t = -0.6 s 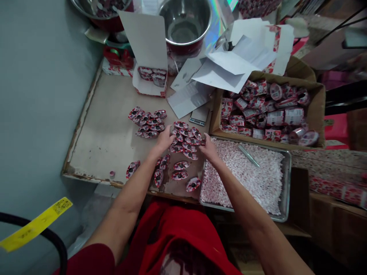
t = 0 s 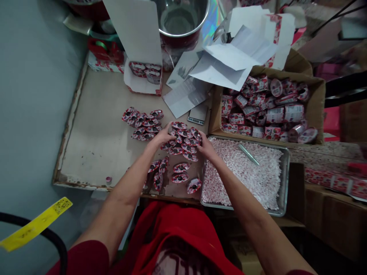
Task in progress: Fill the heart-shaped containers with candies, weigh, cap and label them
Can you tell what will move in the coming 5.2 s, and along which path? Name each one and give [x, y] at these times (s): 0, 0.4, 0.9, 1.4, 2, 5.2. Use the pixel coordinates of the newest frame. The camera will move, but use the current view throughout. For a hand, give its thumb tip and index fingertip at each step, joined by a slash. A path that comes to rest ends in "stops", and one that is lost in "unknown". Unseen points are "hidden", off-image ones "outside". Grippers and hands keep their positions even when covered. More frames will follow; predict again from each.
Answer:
left hand: [177, 138]/[173, 122] [177, 136]/[173, 121] [166, 151]/[176, 141] [172, 149]/[179, 141] [150, 165]/[156, 152] unknown
right hand: [197, 146]/[198, 132] [193, 140]/[196, 127] [191, 159]/[197, 145] [182, 155]/[192, 144] [207, 171]/[207, 165] [186, 202]/[192, 198]

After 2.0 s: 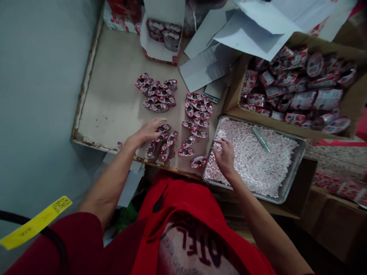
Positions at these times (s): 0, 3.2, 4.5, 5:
bunch of red patterned containers: [163, 143] [163, 143] [160, 132] [157, 129]
right hand: [213, 147]/[214, 142] [188, 173]/[194, 169] [190, 126]/[192, 120] unknown

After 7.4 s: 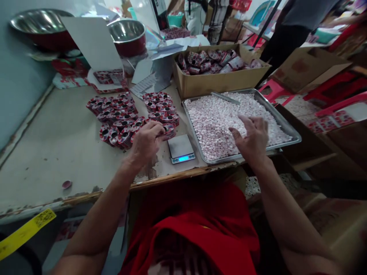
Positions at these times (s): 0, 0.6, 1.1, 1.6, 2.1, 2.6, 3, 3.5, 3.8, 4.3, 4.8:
red patterned candy container: [167, 133] [181, 141] [181, 141] [182, 140] [210, 119] [208, 120] [180, 139] [180, 140] [180, 140] [180, 140] [214, 112]
handful of pale pink candies: hidden hidden [243, 111] [235, 109] [224, 106] hidden hidden hidden hidden hidden hidden
left hand: [165, 136]/[165, 135] [169, 149]/[164, 134] [169, 146]/[163, 130] [188, 145]/[182, 136] [213, 125]/[211, 117] [211, 126]/[206, 119] [184, 146]/[177, 134] [158, 141]/[153, 135] [162, 143]/[156, 134] [179, 147]/[175, 135] [210, 113]/[214, 110]
right hand: [232, 129]/[238, 115] [224, 115]/[227, 114] [239, 103]/[247, 103] unknown

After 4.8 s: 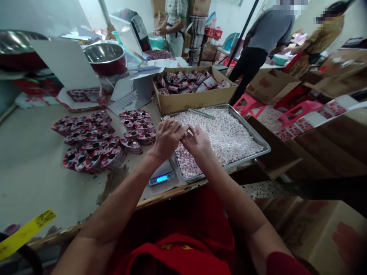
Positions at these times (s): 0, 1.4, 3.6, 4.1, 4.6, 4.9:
red patterned candy container: [186, 131] outside stops
red patterned candy container: [131, 145] [131, 145] [131, 145] [131, 145] [131, 145] [158, 160]
handful of pale pink candies: hidden hidden hidden [215, 125] [207, 132] [203, 134]
left hand: [183, 133]/[187, 130] [125, 148]/[116, 144] [12, 232]/outside [73, 209]/[78, 201] [139, 166]/[126, 151] [162, 169]/[155, 153]
right hand: [194, 126]/[189, 125] [171, 128]/[172, 117] [197, 142]/[196, 137] [214, 123]/[215, 122] [201, 124]/[211, 128] [199, 120]/[210, 130]

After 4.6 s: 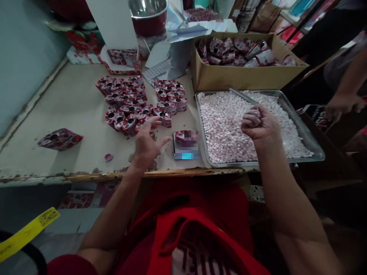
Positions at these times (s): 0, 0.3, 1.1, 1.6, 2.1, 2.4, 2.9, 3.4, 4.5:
red patterned candy container: [186, 137] [185, 137] [185, 136] [185, 138] [185, 138] [187, 137] [127, 137] [127, 123] [77, 143]
left hand: [169, 137]/[161, 119] [190, 146]/[185, 129] [181, 141]/[178, 132] [171, 138]/[168, 129] [177, 140]/[174, 125] [183, 144]/[184, 125] [136, 140]/[134, 129] [132, 131]/[136, 122] [105, 143]/[103, 137]
right hand: [247, 106]/[259, 113] [249, 100]/[259, 115] [191, 127]/[192, 129] [179, 135]/[186, 135] [258, 113]/[262, 104] [228, 113]/[227, 105] [197, 113]/[195, 111] [148, 122]/[137, 123] [144, 122]/[138, 119]

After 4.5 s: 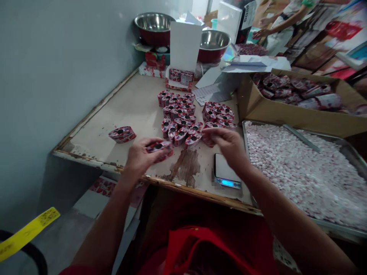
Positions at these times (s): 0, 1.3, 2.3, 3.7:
red patterned candy container: [159, 147] [128, 124] [159, 133] [159, 133]
red patterned candy container: hidden [211, 133] [233, 162] [237, 163]
left hand: [168, 150]/[163, 142] [134, 126]/[126, 115] [182, 156]/[184, 147] [222, 167]/[224, 155]
right hand: [208, 141]/[200, 136] [216, 135]/[212, 134] [259, 161]/[247, 162] [250, 161]/[249, 162]

